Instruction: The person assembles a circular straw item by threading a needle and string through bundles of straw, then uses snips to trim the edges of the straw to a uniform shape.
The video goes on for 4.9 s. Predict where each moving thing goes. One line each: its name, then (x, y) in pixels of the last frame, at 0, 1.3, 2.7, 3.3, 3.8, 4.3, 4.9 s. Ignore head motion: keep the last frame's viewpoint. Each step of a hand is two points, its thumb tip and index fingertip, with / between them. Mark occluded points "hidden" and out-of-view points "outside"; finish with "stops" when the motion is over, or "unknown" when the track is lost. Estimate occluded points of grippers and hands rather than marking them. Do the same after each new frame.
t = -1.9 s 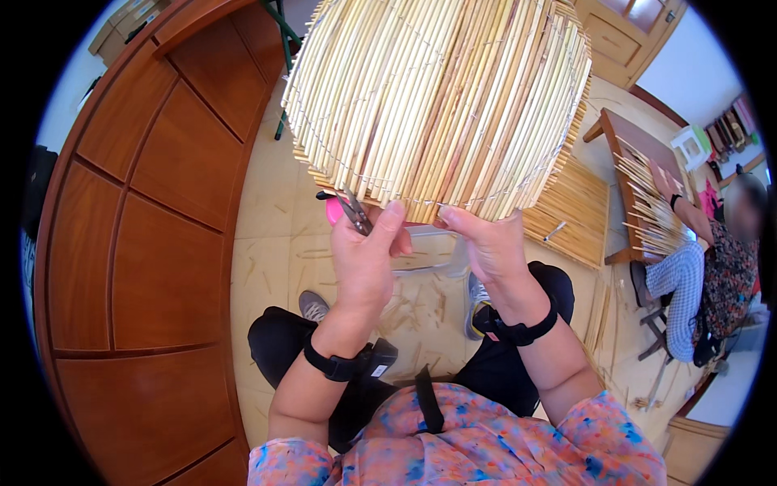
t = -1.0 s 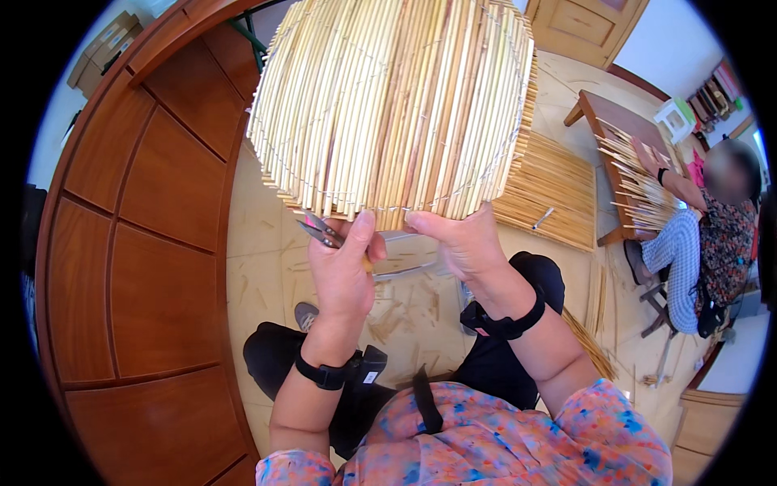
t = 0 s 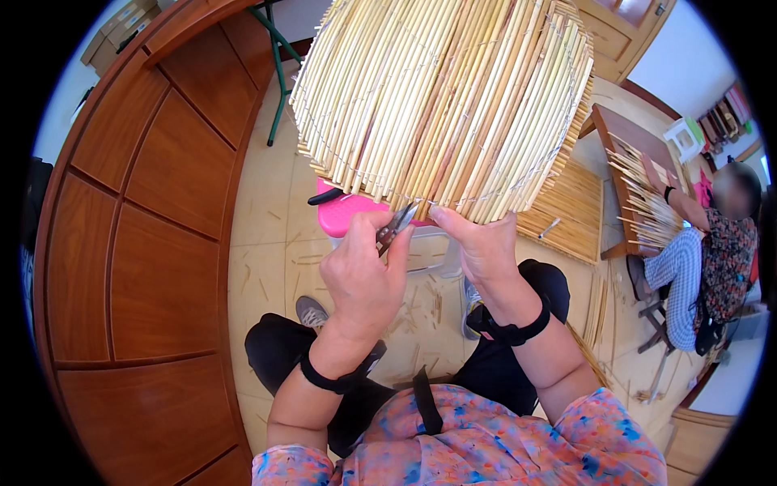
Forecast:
round woven straw mat: (443, 92) (419, 95) (444, 84) (423, 95) (425, 93) (422, 106) (419, 109)
small metal thread snips: (393, 228) (392, 231) (334, 250) (337, 223) (340, 225) (343, 224) (349, 228)
left hand: (406, 230)/(386, 222) (395, 228)/(389, 218) (355, 220)/(350, 223) (377, 202)/(372, 216) (380, 208)/(368, 208) (385, 207)/(370, 207) (400, 219)/(382, 203)
right hand: (436, 208)/(452, 173) (421, 224)/(434, 190) (440, 220)/(456, 178) (437, 221)/(454, 173) (431, 219)/(441, 180) (427, 218)/(434, 184) (429, 220)/(437, 185)

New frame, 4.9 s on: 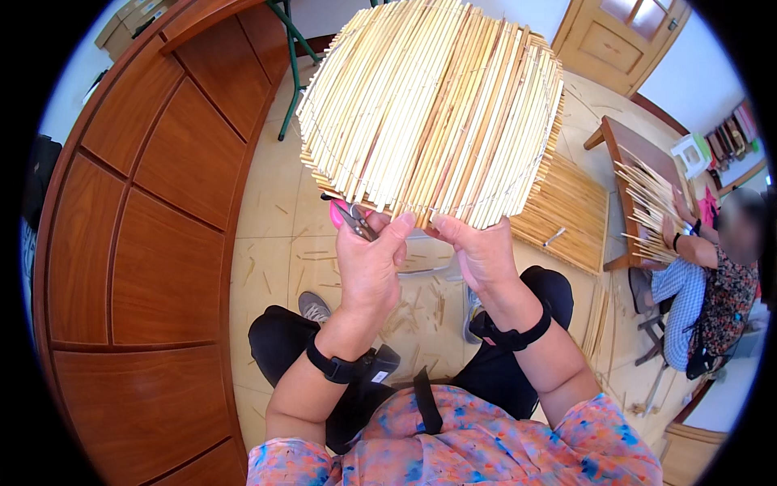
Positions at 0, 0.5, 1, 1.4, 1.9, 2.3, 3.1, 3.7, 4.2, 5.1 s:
round woven straw mat: (432, 112) (431, 113) (449, 87) (459, 95) (469, 92) (461, 99) (454, 101) (435, 100) (435, 94) (409, 95)
small metal thread snips: (358, 224) (358, 221) (353, 224) (352, 239) (403, 236) (410, 231) (380, 226) (382, 217) (382, 217) (364, 222)
left hand: (409, 217)/(392, 201) (400, 209)/(392, 203) (380, 208)/(388, 194) (386, 219)/(383, 203) (415, 223)/(406, 206) (413, 222)/(408, 214) (402, 211)/(404, 213) (412, 201)/(412, 195) (410, 197)/(408, 193) (389, 200)/(391, 200)
right hand: (437, 220)/(446, 186) (441, 216)/(447, 186) (524, 184)/(502, 170) (505, 189)/(492, 169) (443, 216)/(459, 189) (434, 223)/(448, 198) (449, 206)/(459, 178) (449, 206)/(448, 190) (448, 200)/(446, 185) (466, 193)/(455, 190)

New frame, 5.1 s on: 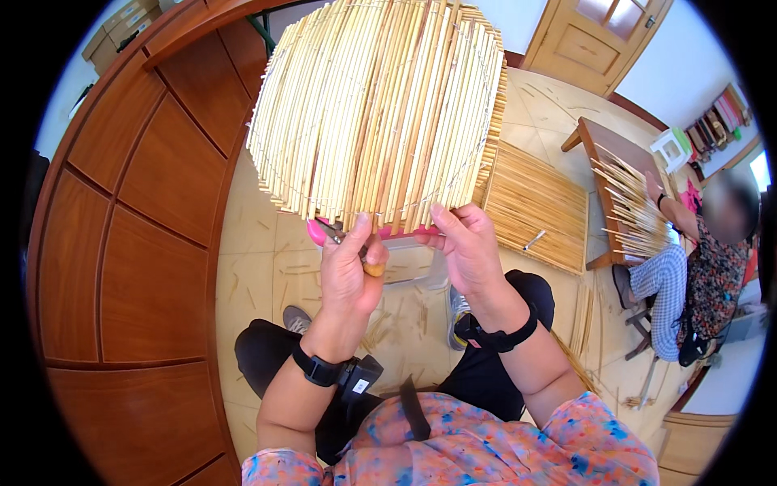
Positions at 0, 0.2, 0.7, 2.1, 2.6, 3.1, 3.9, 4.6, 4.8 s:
round woven straw mat: (379, 109) (378, 113) (376, 109) (385, 107) (383, 103) (388, 103) (403, 127) (406, 139) (404, 130)
small metal thread snips: (339, 237) (339, 239) (340, 244) (342, 242) (339, 241) (337, 240) (316, 223) (328, 226) (323, 225)
left hand: (362, 214)/(364, 214) (362, 216)/(365, 211) (369, 221)/(365, 217) (368, 221)/(365, 213) (366, 220)/(362, 210) (363, 221)/(358, 213) (344, 214)/(343, 202) (368, 213)/(358, 195) (367, 212)/(359, 197)
right hand: (438, 204)/(427, 201) (429, 211)/(424, 200) (426, 217)/(425, 194) (413, 217)/(418, 191) (447, 197)/(451, 175) (448, 194)/(453, 169) (469, 182)/(455, 172) (459, 194)/(449, 171) (457, 195)/(458, 166)

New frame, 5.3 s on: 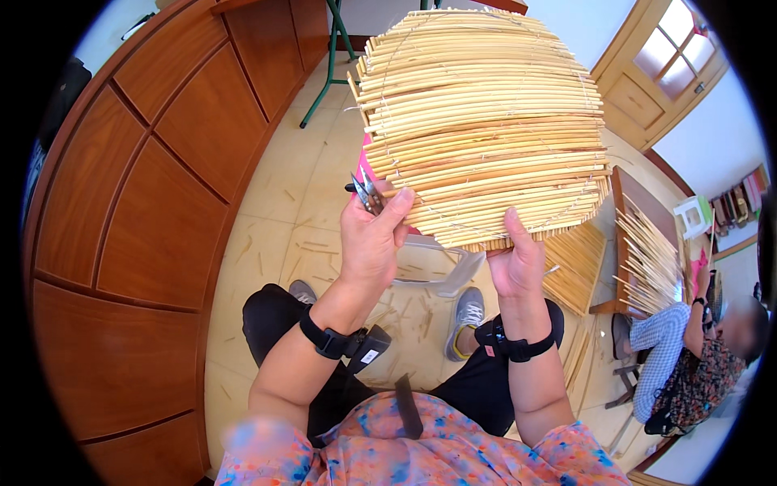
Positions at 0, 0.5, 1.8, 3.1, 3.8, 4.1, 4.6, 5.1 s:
round woven straw mat: (482, 129) (497, 124) (477, 126) (482, 129) (492, 132) (493, 129) (488, 135) (440, 147)
small metal thread snips: (370, 197) (346, 191) (351, 185) (364, 192) (385, 204) (388, 208) (383, 203) (357, 200)
left hand: (407, 189)/(405, 180) (375, 172)/(379, 169) (385, 168)/(392, 171) (401, 187)/(395, 188) (425, 207)/(422, 199) (431, 211)/(426, 207) (416, 198)/(411, 211) (389, 187)/(387, 197)
right hand: (511, 211)/(514, 186) (519, 210)/(525, 185) (510, 216)/(516, 186) (509, 216)/(514, 189) (514, 211)/(516, 187) (515, 211)/(514, 188) (507, 213)/(512, 188) (472, 244)/(485, 229)

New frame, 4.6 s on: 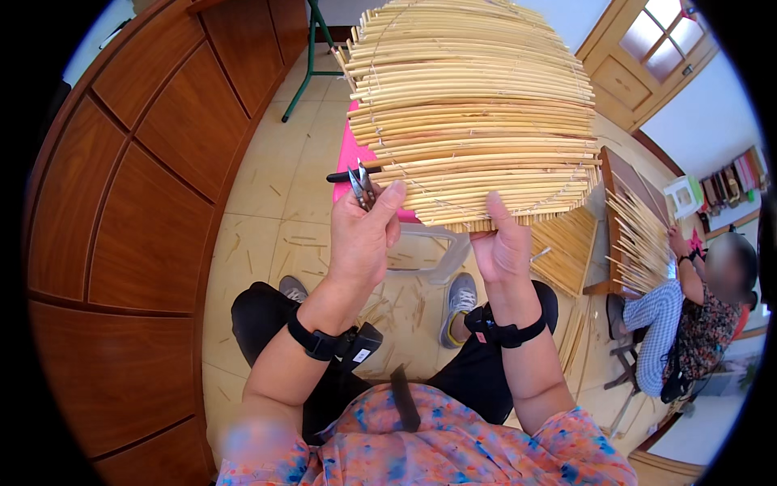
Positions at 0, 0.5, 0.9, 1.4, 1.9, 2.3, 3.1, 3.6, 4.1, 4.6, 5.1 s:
round woven straw mat: (471, 115) (421, 129) (433, 162) (425, 266) (390, 254) (394, 266) (407, 276) (404, 273) (409, 298) (411, 275) (427, 235)
small metal thread snips: (364, 191) (337, 189) (323, 208) (414, 277) (457, 227) (458, 241) (456, 238) (396, 207) (372, 179) (368, 168) (332, 157)
left hand: (398, 183)/(394, 197) (370, 173)/(368, 183) (372, 205)/(408, 200) (439, 289)/(441, 256) (454, 233)/(450, 224) (451, 241)/(444, 232) (447, 240)/(444, 231) (424, 214)/(407, 178) (391, 195)/(374, 161) (387, 187)/(371, 164) (371, 167)/(322, 130)
right hand: (494, 194)/(499, 169) (459, 228)/(472, 212) (514, 213)/(532, 187) (579, 271)/(574, 231) (521, 249)/(524, 215) (519, 259)/(515, 229) (503, 261)/(504, 236) (524, 247)/(513, 229) (487, 266)/(488, 253) (489, 257)/(486, 244) (502, 276)/(511, 240)

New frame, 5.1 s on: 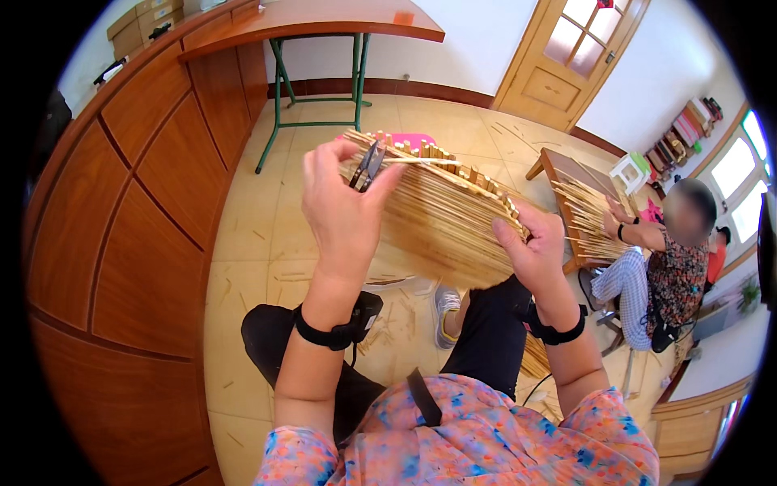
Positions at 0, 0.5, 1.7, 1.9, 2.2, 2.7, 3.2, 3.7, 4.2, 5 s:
round woven straw mat: (439, 209) (414, 180) (433, 106) (418, 119) (420, 132) (425, 125) (427, 124) (440, 120) (425, 112) (422, 112)
small metal thread snips: (368, 168) (315, 192) (348, 168) (337, 174) (334, 177) (353, 189) (354, 187) (353, 189) (352, 196) (341, 190)
left hand: (395, 172)/(361, 150) (347, 180)/(353, 167) (376, 162)/(372, 162) (360, 163)/(359, 165) (358, 170)/(356, 169) (371, 181)/(373, 182) (379, 182)/(375, 181) (368, 180)/(368, 192) (374, 187)/(368, 186) (359, 180)/(360, 180)
right hand: (492, 225)/(491, 204) (495, 239)/(499, 212) (479, 161)/(472, 150) (457, 168)/(453, 155) (464, 173)/(454, 167) (464, 175)/(451, 166) (485, 172)/(469, 168) (484, 174)/(473, 163) (481, 173)/(467, 161) (471, 177)/(462, 167)

